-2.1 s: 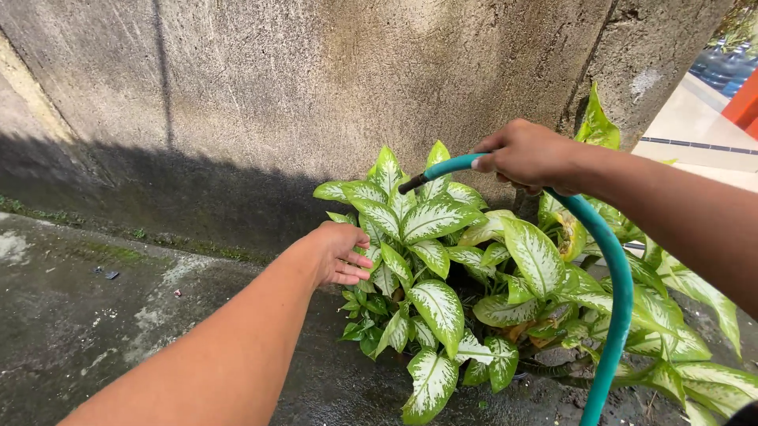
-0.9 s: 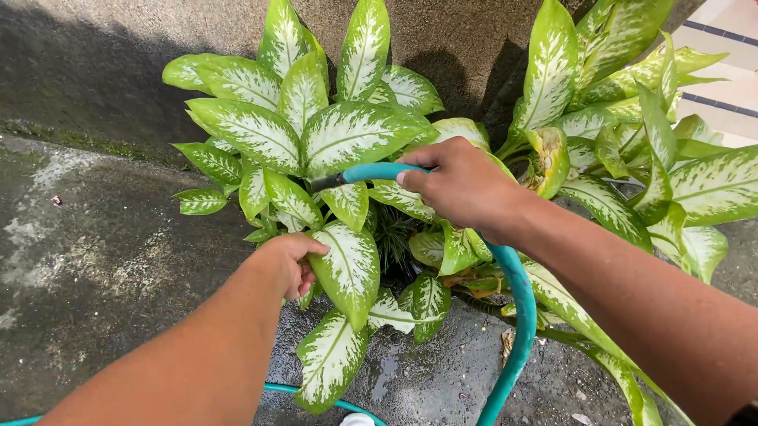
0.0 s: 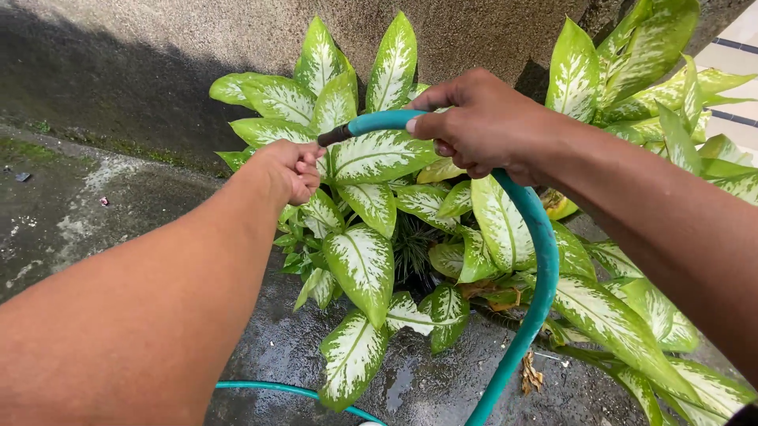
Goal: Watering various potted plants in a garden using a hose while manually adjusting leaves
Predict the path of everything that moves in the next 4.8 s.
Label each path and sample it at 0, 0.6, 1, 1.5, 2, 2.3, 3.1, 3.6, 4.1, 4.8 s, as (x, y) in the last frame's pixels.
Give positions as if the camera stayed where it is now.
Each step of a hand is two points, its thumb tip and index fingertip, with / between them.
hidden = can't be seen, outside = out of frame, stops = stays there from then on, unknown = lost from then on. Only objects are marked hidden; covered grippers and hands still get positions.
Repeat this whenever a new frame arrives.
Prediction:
teal garden hose with black nozzle: (529, 208) (502, 198) (503, 199) (504, 85) (565, 120) (608, 189) (560, 181) (719, 209) outside outside
left hand: (310, 158)/(320, 150) (303, 135)/(269, 143) (318, 125)/(302, 130) (303, 135)/(302, 130) (297, 120)/(287, 117) (276, 108)/(275, 115) (286, 131)/(295, 131) (337, 144)/(347, 146) (403, 157)/(412, 161) (406, 167)/(412, 173)
right hand: (408, 126)/(401, 133) (394, 99)/(387, 103) (405, 104)/(400, 103) (360, 23)/(359, 35) (408, 48)/(400, 60) (472, 98)/(466, 91) (418, 99)/(402, 93) (571, 113)/(553, 114) (756, 149)/(737, 152) (624, 145)/(604, 141)

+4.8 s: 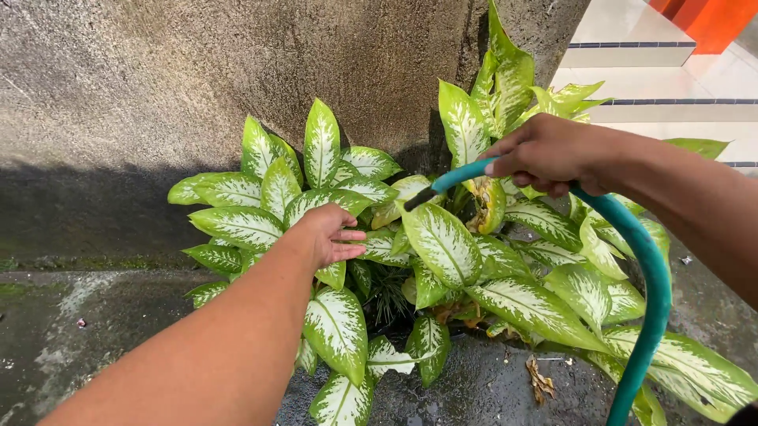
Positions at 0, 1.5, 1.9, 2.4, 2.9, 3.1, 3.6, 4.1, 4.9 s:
teal garden hose with black nozzle: (625, 222) (472, 370) (472, 364) (460, 356) (455, 354) (452, 353) (453, 356) (470, 272) (430, 247)
left hand: (348, 219)/(356, 222) (292, 208)/(296, 217) (292, 205)/(294, 214) (286, 205)/(288, 213) (281, 209)/(285, 216) (279, 205)/(285, 214) (276, 208)/(281, 213) (259, 236)/(264, 249) (189, 273)/(201, 279)
right hand: (493, 165)/(483, 164) (344, 263)/(344, 249) (339, 259)/(342, 244) (328, 255)/(330, 240) (328, 253)/(329, 243) (329, 253)/(329, 244) (328, 255)/(328, 247) (371, 204)/(371, 194) (343, 197)/(338, 192)

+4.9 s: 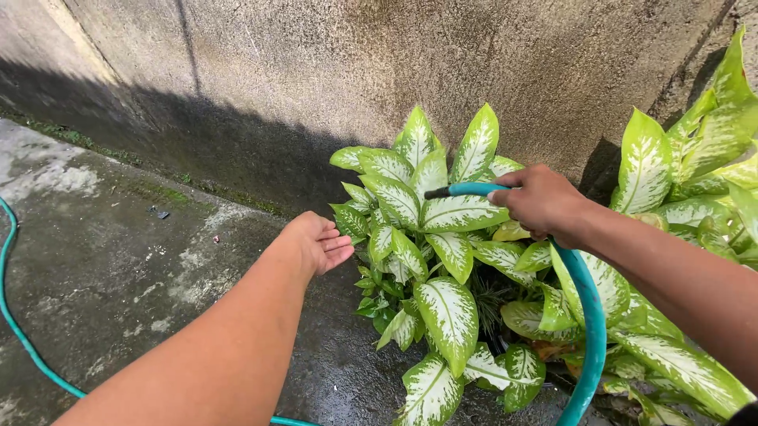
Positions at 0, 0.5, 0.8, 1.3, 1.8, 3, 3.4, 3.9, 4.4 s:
teal garden hose with black nozzle: (578, 272) (651, 307) (558, 274) (613, 258) (678, 161) outside outside (640, 235) (559, 245)
left hand: (331, 224)/(336, 232) (382, 228)/(387, 236) (353, 238)/(359, 246) (328, 226)/(335, 233) (370, 248)/(378, 254) (547, 240)/(552, 241) (471, 225)/(476, 231) (397, 237)/(402, 241) (362, 236)/(369, 239)
right hand: (500, 197)/(493, 191) (555, 217)/(548, 208) (473, 192)/(467, 186) (517, 187)/(515, 179) (529, 119)/(520, 120) outside (626, 184)/(606, 182) (545, 174)/(535, 168) (481, 181)/(480, 177)

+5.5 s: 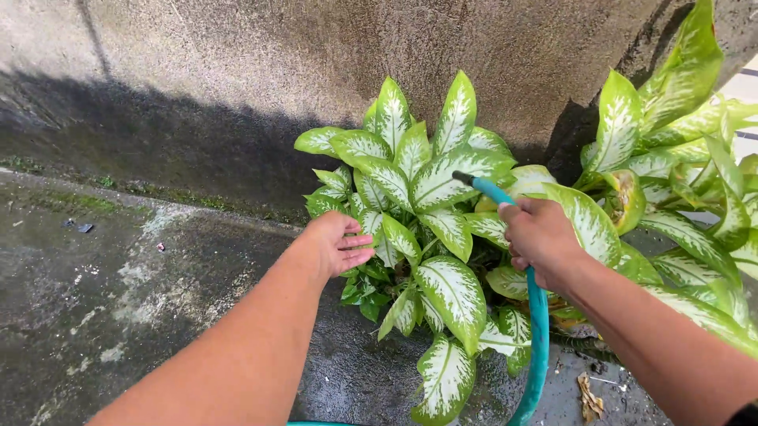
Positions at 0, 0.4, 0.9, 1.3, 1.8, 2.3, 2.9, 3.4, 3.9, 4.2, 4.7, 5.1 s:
teal garden hose with black nozzle: (538, 301) (571, 319) (572, 336) (520, 326) (503, 329) (499, 309) (506, 330) (501, 342) (498, 372) (506, 391) (502, 389) (500, 396)
left hand: (353, 227)/(359, 230) (359, 251)/(363, 257) (439, 283)/(396, 277) (428, 280)/(413, 269) (412, 277)/(395, 251) (365, 263)/(356, 255) (426, 279)/(427, 273) (432, 335)/(411, 298) (435, 298)/(407, 294) (436, 297)/(412, 295) (421, 295)/(410, 295) (417, 270)/(385, 271)
right hand: (503, 211)/(501, 217) (521, 235)/(517, 232) (525, 260)/(515, 251) (488, 256)/(481, 256) (467, 272)/(470, 262) (471, 265)/(466, 271) (481, 282)/(478, 273) (473, 299)/(468, 287) (470, 319)/(465, 309) (477, 330)/(472, 322) (468, 330)/(465, 322) (466, 337)/(462, 332)

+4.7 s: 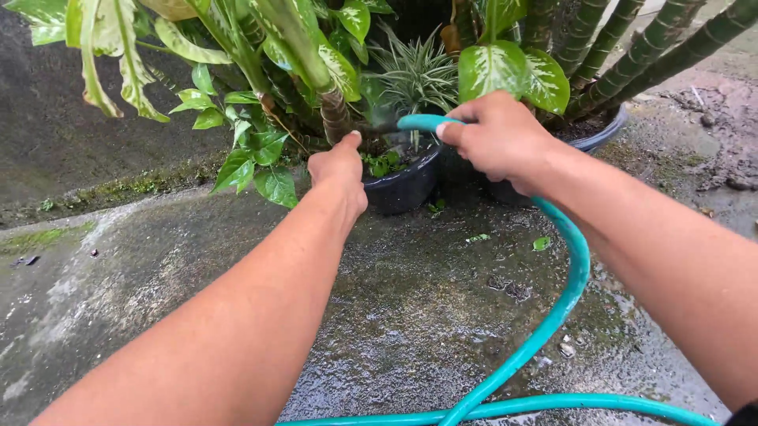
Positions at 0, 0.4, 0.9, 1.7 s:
teal garden hose with black nozzle: (573, 239) (572, 249) (577, 243) (568, 222)
left hand: (357, 134)/(347, 152) (348, 109)/(311, 143) (322, 102)/(298, 121) (344, 121)/(319, 136)
right hand: (445, 135)/(441, 133) (438, 139)/(434, 144) (448, 143)/(441, 148) (451, 117)/(446, 122)

